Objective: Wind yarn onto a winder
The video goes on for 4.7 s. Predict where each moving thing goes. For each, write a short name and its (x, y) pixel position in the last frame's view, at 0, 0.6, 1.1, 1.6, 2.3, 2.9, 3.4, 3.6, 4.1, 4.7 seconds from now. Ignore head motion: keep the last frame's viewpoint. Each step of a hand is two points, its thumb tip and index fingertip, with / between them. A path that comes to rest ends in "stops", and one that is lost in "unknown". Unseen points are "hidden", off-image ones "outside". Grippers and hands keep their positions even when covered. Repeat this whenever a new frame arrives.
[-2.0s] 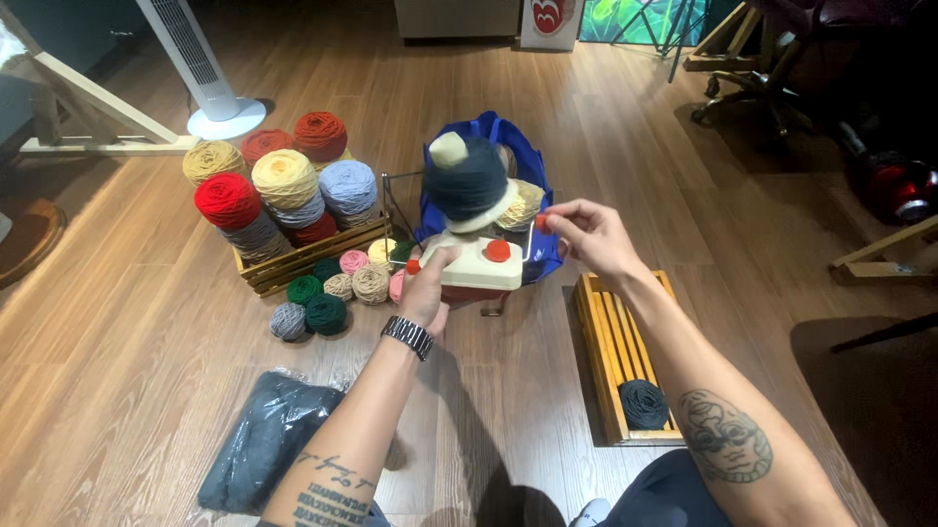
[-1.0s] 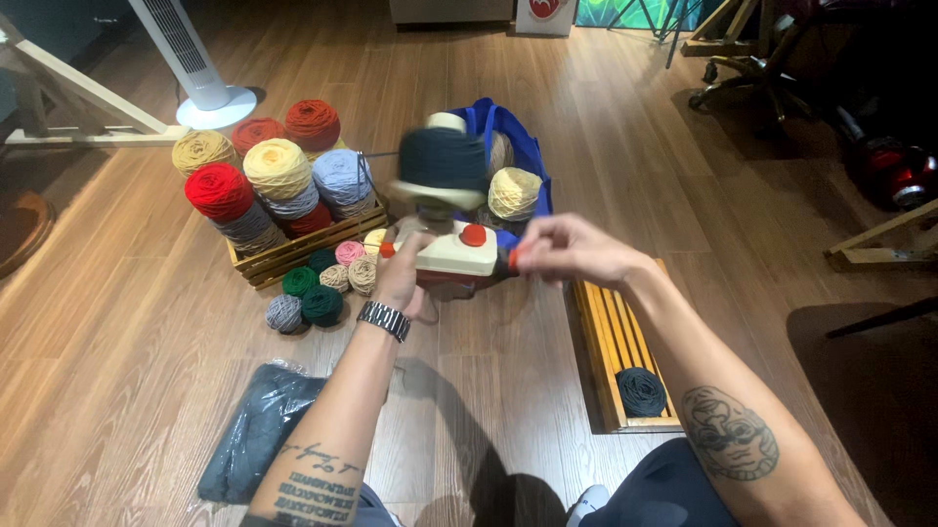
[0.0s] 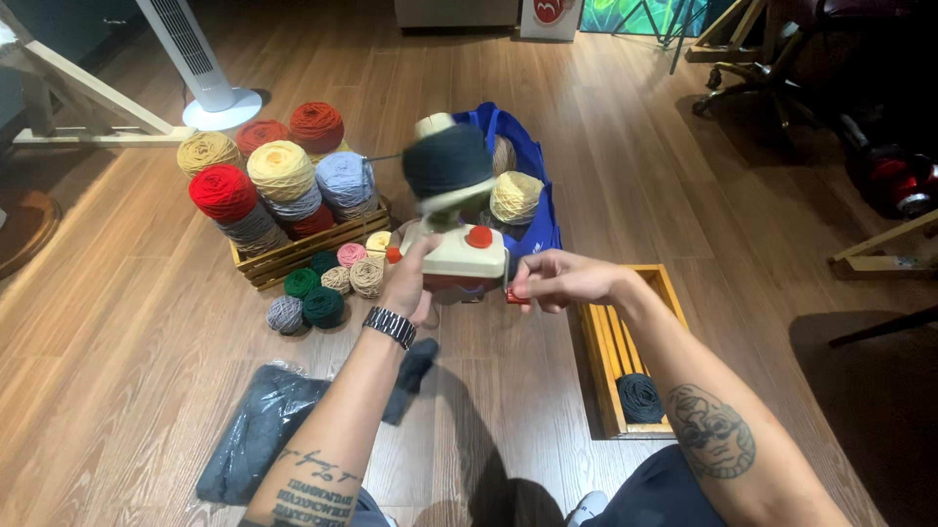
cream and red yarn winder with dark yarn: (453, 239) (458, 241) (467, 243) (461, 242) (453, 242) (471, 253) (469, 245) (467, 245) (473, 249) (467, 244)
left hand: (448, 239)/(430, 230) (445, 241)/(423, 231) (459, 244)/(439, 232) (455, 248)/(432, 238) (448, 241)/(422, 229) (465, 260)/(445, 251) (465, 245)/(444, 245) (461, 242)/(444, 243) (467, 243)/(448, 246) (480, 250)/(441, 247)
right hand: (512, 292)/(516, 291) (532, 240)/(530, 240) (545, 216)/(548, 216) (521, 280)/(521, 267) (518, 295)/(517, 287) (530, 265)/(533, 256) (533, 250)/(535, 240) (536, 239)/(540, 229) (539, 209)/(550, 194) (486, 230)/(489, 219)

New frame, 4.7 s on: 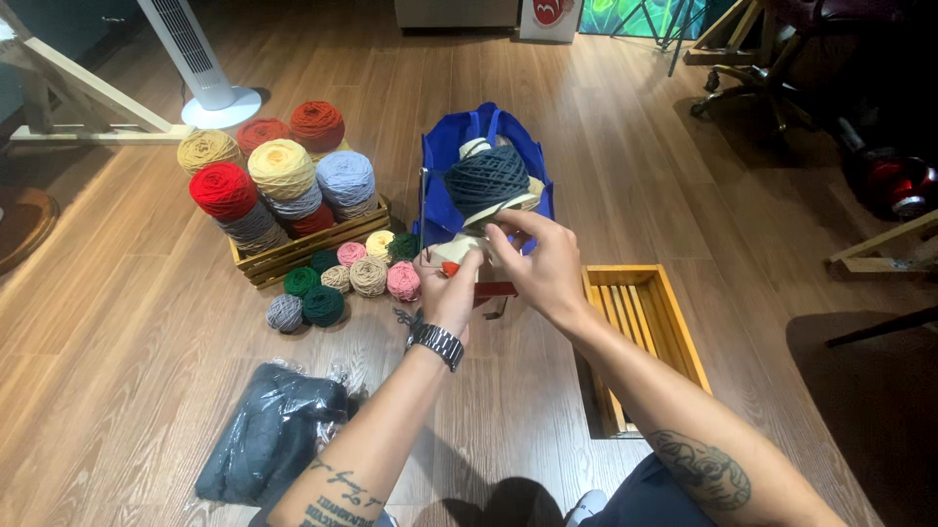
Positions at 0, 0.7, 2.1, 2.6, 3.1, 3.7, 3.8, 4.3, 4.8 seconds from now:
cream and red yarn winder with dark yarn: (469, 243) (464, 249) (493, 268) (472, 242) (463, 242) (464, 240) (473, 246) (447, 238) (449, 243)
left hand: (483, 249)/(443, 246) (495, 259)/(443, 257) (503, 290)/(467, 263) (458, 239)/(447, 239) (453, 239)/(439, 243) (454, 238)/(447, 235) (463, 247)/(451, 243) (434, 239)/(430, 231) (439, 241)/(436, 236)
right hand: (490, 229)/(492, 218) (467, 254)/(465, 222) (504, 236)/(511, 233) (534, 212)/(533, 205) (539, 212)/(537, 210) (530, 265)/(533, 261) (537, 236)/(541, 234) (508, 298)/(512, 289) (523, 261)/(522, 252)

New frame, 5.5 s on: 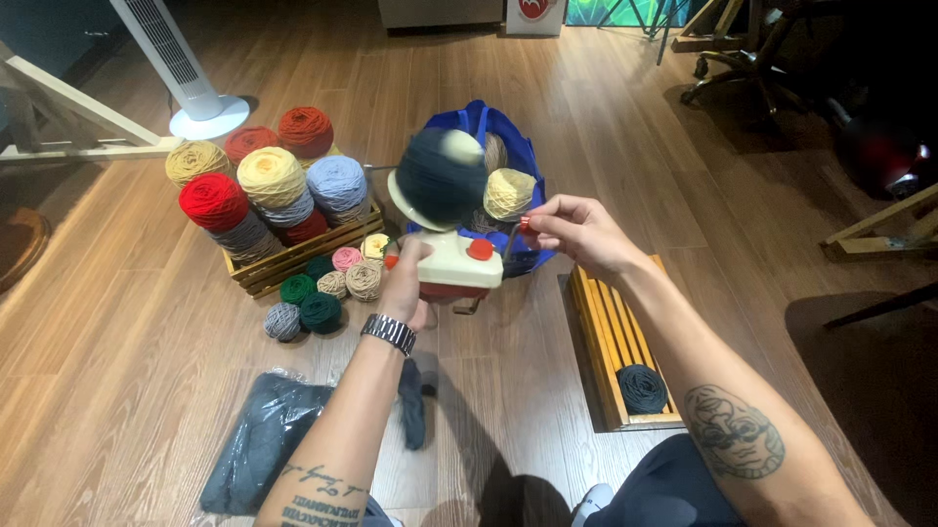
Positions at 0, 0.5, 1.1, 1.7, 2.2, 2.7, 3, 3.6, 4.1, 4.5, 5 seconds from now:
left hand: (432, 248)/(419, 243) (449, 238)/(438, 237) (421, 235)/(408, 229) (454, 246)/(431, 242) (430, 238)/(418, 230) (417, 240)/(404, 232) (434, 242)/(426, 231) (426, 246)/(418, 237) (444, 252)/(429, 245) (429, 239)/(420, 233) (449, 250)/(435, 241)
right hand: (526, 222)/(526, 215) (521, 255)/(519, 240) (509, 284)/(507, 273) (538, 208)/(535, 201) (515, 258)/(514, 247) (505, 290)/(503, 276) (518, 252)/(520, 240) (505, 300)/(504, 288) (538, 214)/(538, 213) (513, 296)/(509, 286) (530, 209)/(534, 201)

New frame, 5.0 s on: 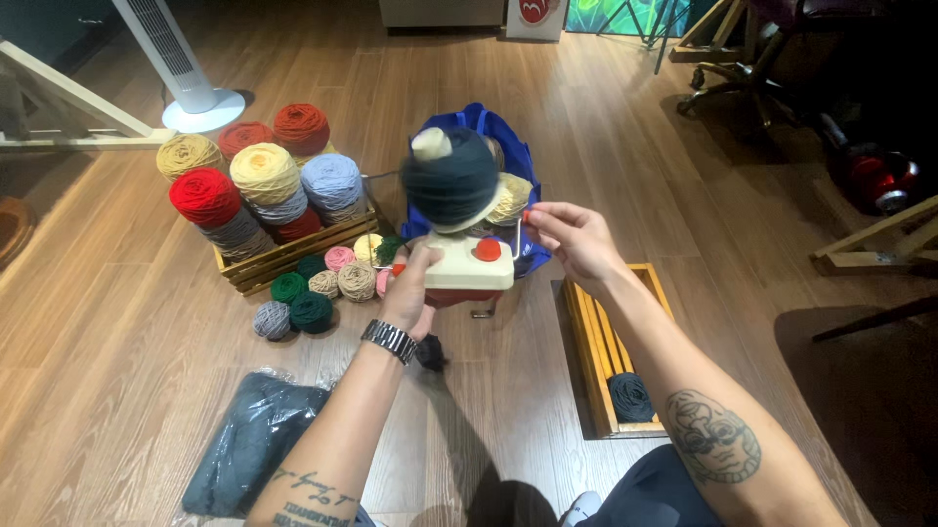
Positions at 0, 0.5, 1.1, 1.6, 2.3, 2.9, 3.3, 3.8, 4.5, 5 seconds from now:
cream and red yarn winder with dark yarn: (459, 250) (432, 244) (438, 251) (444, 254) (449, 243) (437, 241) (437, 239) (417, 229) (438, 251) (438, 245)
loose dark teal yarn skein: (429, 353) (429, 353) (429, 353) (447, 380) (459, 399) (487, 402) (475, 374) (418, 376) stops
left hand: (445, 252)/(431, 243) (422, 246)/(412, 235) (419, 248)/(404, 238) (423, 250)/(410, 237) (422, 229)/(446, 214) (402, 230)/(432, 208) (405, 230)/(430, 209) (394, 234)/(403, 220) (426, 251)/(416, 241) (422, 244)/(425, 236)
right hand: (527, 213)/(531, 205) (495, 299)/(496, 284) (515, 259)/(515, 240) (505, 320)/(499, 306) (433, 352)/(440, 311) (488, 265)/(478, 256) (528, 291)/(511, 258) (484, 273)/(484, 283) (513, 232)/(508, 240) (507, 261)/(506, 257)

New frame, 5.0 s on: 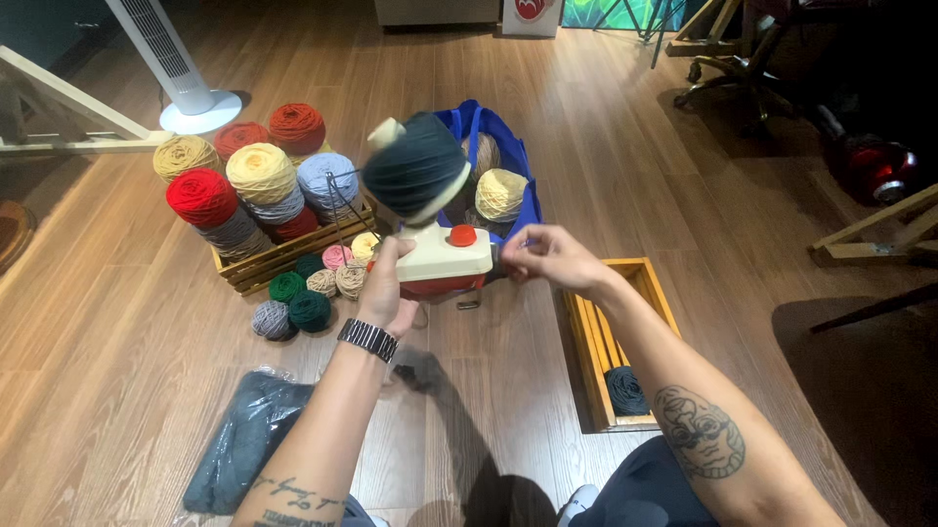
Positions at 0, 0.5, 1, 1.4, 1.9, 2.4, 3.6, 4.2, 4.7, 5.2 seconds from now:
cream and red yarn winder with dark yarn: (435, 242) (436, 251) (432, 247) (434, 244) (424, 239) (425, 287) (408, 292) (388, 284) (399, 253) (416, 240)
loose dark teal yarn skein: (415, 372) (415, 372) (415, 372) (415, 372) (415, 372) hidden hidden (478, 396) (509, 336) (516, 338)
left hand: (418, 241)/(422, 233) (420, 249)/(412, 245) (415, 245)/(425, 236) (415, 246)/(417, 234) (397, 241)/(404, 235) (391, 264)/(421, 265) (385, 259)/(421, 245) (363, 242)/(387, 236) (364, 238)/(378, 242) (388, 235)/(411, 229)
right hand: (504, 256)/(503, 253) (510, 219)/(512, 228) (525, 202)/(506, 214) (516, 219)/(515, 231) (487, 281)/(487, 282) (461, 297)/(446, 239) (454, 328)/(443, 263) (490, 325)/(496, 331) (602, 159)/(580, 151) (495, 241)/(499, 254)

